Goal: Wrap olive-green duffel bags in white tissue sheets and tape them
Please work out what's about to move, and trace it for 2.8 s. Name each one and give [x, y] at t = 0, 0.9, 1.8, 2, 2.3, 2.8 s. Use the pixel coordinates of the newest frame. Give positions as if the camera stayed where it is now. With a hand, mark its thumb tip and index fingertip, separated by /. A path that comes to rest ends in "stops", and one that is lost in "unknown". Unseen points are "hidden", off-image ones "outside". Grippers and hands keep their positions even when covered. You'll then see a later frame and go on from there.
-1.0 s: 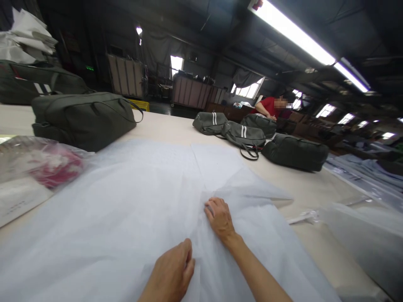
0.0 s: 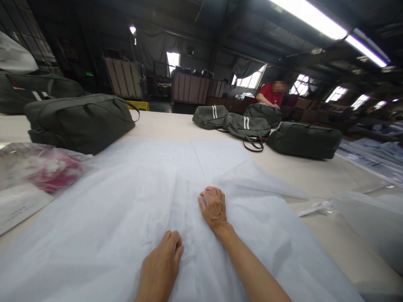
left hand: [176, 246]/[179, 251] [187, 246]/[194, 230] [187, 250]/[203, 236] [188, 252]/[203, 237] [188, 251]/[200, 231] [192, 248]/[198, 230]
right hand: [202, 197]/[201, 195] [201, 199]/[200, 190] [206, 195]/[206, 185] [207, 194]/[208, 183] [195, 202]/[194, 194] [213, 189]/[212, 182]

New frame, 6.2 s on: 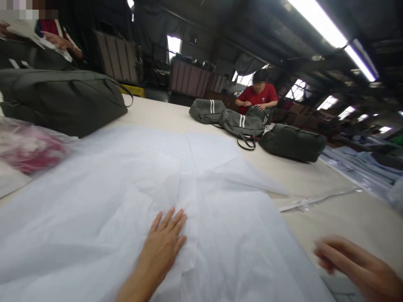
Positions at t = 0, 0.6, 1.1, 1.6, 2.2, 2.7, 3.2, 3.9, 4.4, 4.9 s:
white tissue sheet: [173, 218] [168, 214] [169, 216] [173, 226] [175, 206] [170, 202] [166, 282] outside outside outside
left hand: [180, 234]/[187, 217] [179, 236]/[188, 218] [180, 237]/[188, 218] [182, 233]/[188, 216] [195, 173]/[192, 166] [189, 284]/[201, 246] unknown
right hand: [282, 225]/[284, 233] [192, 187]/[196, 186] [193, 181]/[196, 176] [191, 222]/[192, 201] [192, 178]/[193, 169] [201, 163]/[204, 155] unknown

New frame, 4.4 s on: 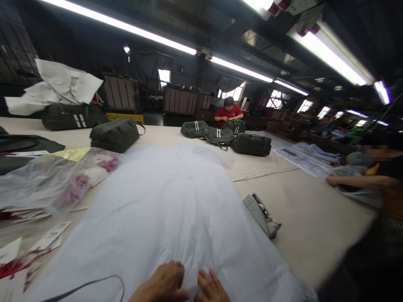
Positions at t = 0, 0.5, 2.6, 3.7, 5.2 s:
white tissue sheet: [170, 214] [179, 207] [179, 207] [179, 207] [172, 221]
left hand: [182, 295]/[181, 289] [184, 271]/[187, 246] [183, 279]/[187, 248] [185, 285]/[189, 252] outside
right hand: [197, 296]/[197, 294] [235, 259]/[231, 251] [262, 211]/[264, 217] [195, 190]/[197, 183] [217, 268]/[218, 253]

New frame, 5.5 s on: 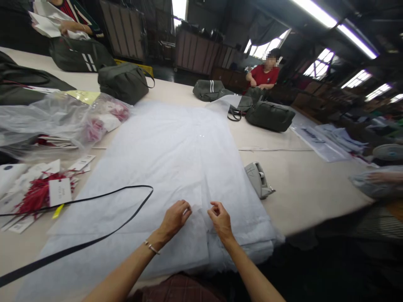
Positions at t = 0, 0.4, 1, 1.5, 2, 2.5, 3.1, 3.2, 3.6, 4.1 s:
left hand: [190, 212]/[190, 213] [191, 218]/[192, 221] unknown
right hand: [209, 211]/[209, 205] [188, 245]/[182, 234] [272, 201]/[271, 203] [271, 183]/[267, 184] [277, 187]/[276, 189] [271, 201]/[275, 204] [198, 225]/[199, 217] [197, 225]/[199, 215] [250, 188]/[248, 189] [266, 178]/[267, 183]

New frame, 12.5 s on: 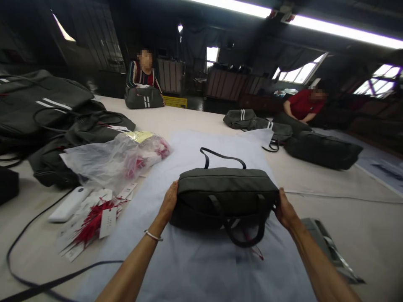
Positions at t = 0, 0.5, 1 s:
olive-green duffel bag: [224, 200] [210, 176] [211, 191]
left hand: [174, 180]/[181, 178] [168, 154]/[175, 156] [167, 170]/[173, 172]
right hand: [284, 188]/[272, 187] [265, 181]/[258, 179] [265, 195]/[259, 192]

